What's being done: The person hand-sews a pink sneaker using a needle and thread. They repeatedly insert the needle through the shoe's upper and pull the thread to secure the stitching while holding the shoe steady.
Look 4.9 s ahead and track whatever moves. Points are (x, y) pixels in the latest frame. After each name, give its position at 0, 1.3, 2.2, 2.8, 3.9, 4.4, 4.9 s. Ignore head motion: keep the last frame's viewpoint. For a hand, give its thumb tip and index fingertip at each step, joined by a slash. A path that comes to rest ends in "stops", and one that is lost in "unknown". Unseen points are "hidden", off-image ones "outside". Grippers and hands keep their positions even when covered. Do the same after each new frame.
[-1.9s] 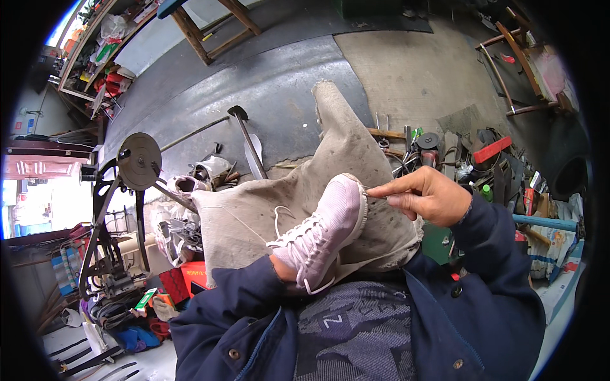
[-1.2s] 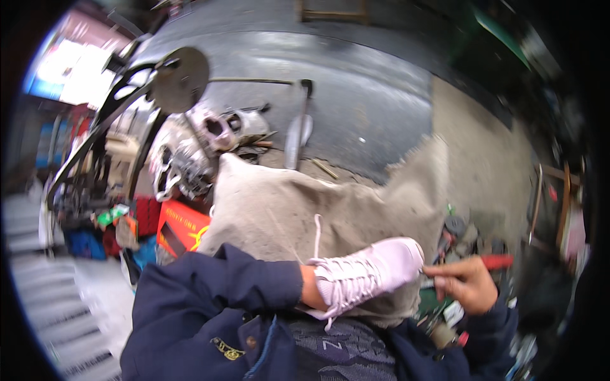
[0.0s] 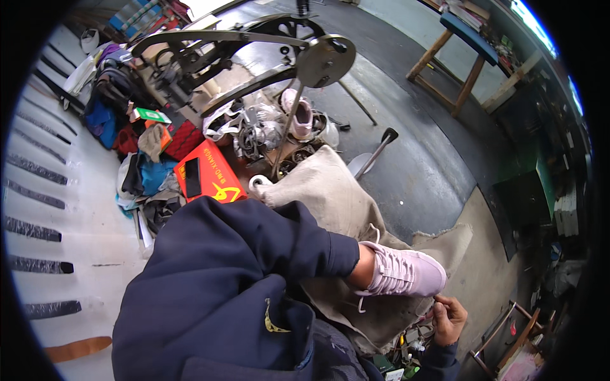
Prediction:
pink sneaker: (401, 272) (390, 281) (406, 267) (409, 267) (423, 266) stops
left hand: (366, 290)/(374, 291) (359, 259)/(354, 257) (387, 273)/(397, 273) (400, 273)/(410, 263) (436, 292)/(436, 289) (431, 294)/(433, 289) (432, 294)/(433, 288)

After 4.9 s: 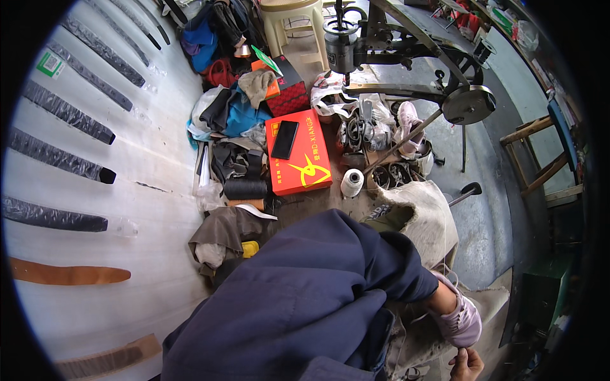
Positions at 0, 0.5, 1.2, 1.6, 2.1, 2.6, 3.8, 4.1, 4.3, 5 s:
pink sneaker: (457, 315) (459, 318) (456, 311) (455, 310) (449, 312) (447, 300) hidden hidden (466, 331) (460, 333)
sewing awl needle: (463, 351) (467, 351) (466, 344) (460, 366) (464, 353) (467, 337) (454, 339) (451, 340) (454, 345) (461, 357)
white thread: (445, 265) (445, 265) (437, 268) (437, 269) (435, 255) (431, 235) (461, 317) (464, 332) (466, 338) (469, 344)
left hand: (454, 343)/(456, 338) (451, 346)/(457, 345) (449, 345)/(457, 344) (448, 346)/(457, 345) (445, 337)/(458, 333) (416, 278)/(423, 283) (465, 337)/(479, 328) (465, 332)/(475, 328) (463, 334)/(478, 332) (471, 328)/(476, 333)
right hand: (461, 350)/(455, 352) (463, 353)/(465, 350) (463, 338)/(463, 348) (466, 370)/(467, 351) (466, 380)/(459, 379) (466, 320)/(464, 332) (455, 343)/(442, 340) (455, 344)/(437, 341) (457, 350)/(444, 344) (463, 357)/(473, 348)

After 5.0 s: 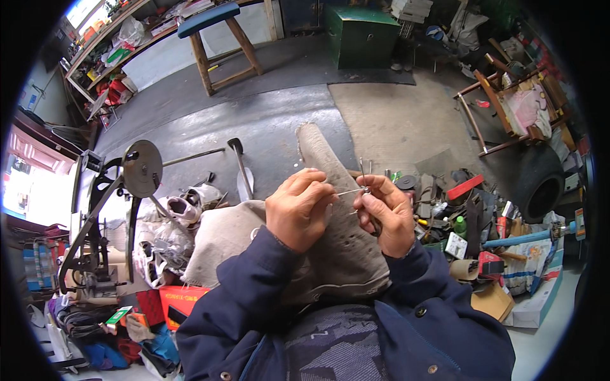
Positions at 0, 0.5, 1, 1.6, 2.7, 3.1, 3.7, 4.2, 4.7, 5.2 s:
pink sneaker: (326, 213) (318, 205) (317, 202) (317, 203) (318, 192) (313, 190) (296, 220) stops
sewing awl needle: (367, 198) (348, 209) (350, 200) (352, 190) (363, 206) (358, 202) (356, 192) (353, 196) (347, 187) (349, 193)
white thread: (349, 191) (328, 180) (332, 184) (329, 184) (328, 213) (333, 201) (253, 260) (233, 286) (247, 267) (210, 253)
left hand: (325, 195)/(329, 190) (313, 176)/(314, 173) (310, 173)/(312, 170) (311, 172)/(312, 168) (329, 187)/(321, 179) (327, 193)/(316, 170) (238, 268)/(241, 270) (175, 284)/(190, 294) (222, 281)/(232, 296) (223, 268)/(234, 285)
right hand: (367, 196)/(359, 180) (349, 212)/(345, 204) (344, 195)/(341, 197) (338, 193)/(333, 188) (349, 201)/(343, 215) (345, 196)/(340, 213) (327, 201)/(336, 197) (325, 200)/(336, 193) (318, 201)/(339, 196) (319, 202)/(340, 198)

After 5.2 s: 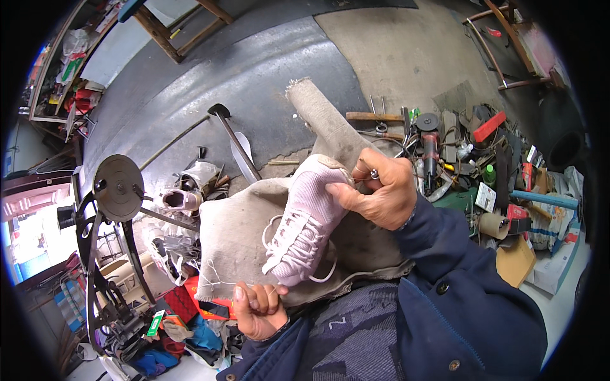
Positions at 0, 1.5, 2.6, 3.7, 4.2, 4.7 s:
pink sneaker: (308, 219) (320, 212) (328, 214) (324, 216) (326, 203) (336, 191)
sewing awl needle: (374, 174) (399, 141) (353, 175) (366, 167) (371, 166) (384, 160)
white thread: (215, 276) (358, 148) (355, 163) (250, 273) (234, 270) (247, 259)
left hand: (234, 290)/(251, 304) (341, 196)/(316, 135) (339, 191)/(333, 143) (314, 281)/(308, 285) (334, 234)/(344, 206) (350, 216)/(356, 187)
right hand: (335, 192)/(362, 181) (408, 160)/(401, 132) (382, 182)/(356, 176) (394, 171)/(370, 169) (397, 173)/(374, 168) (410, 172)/(386, 163)

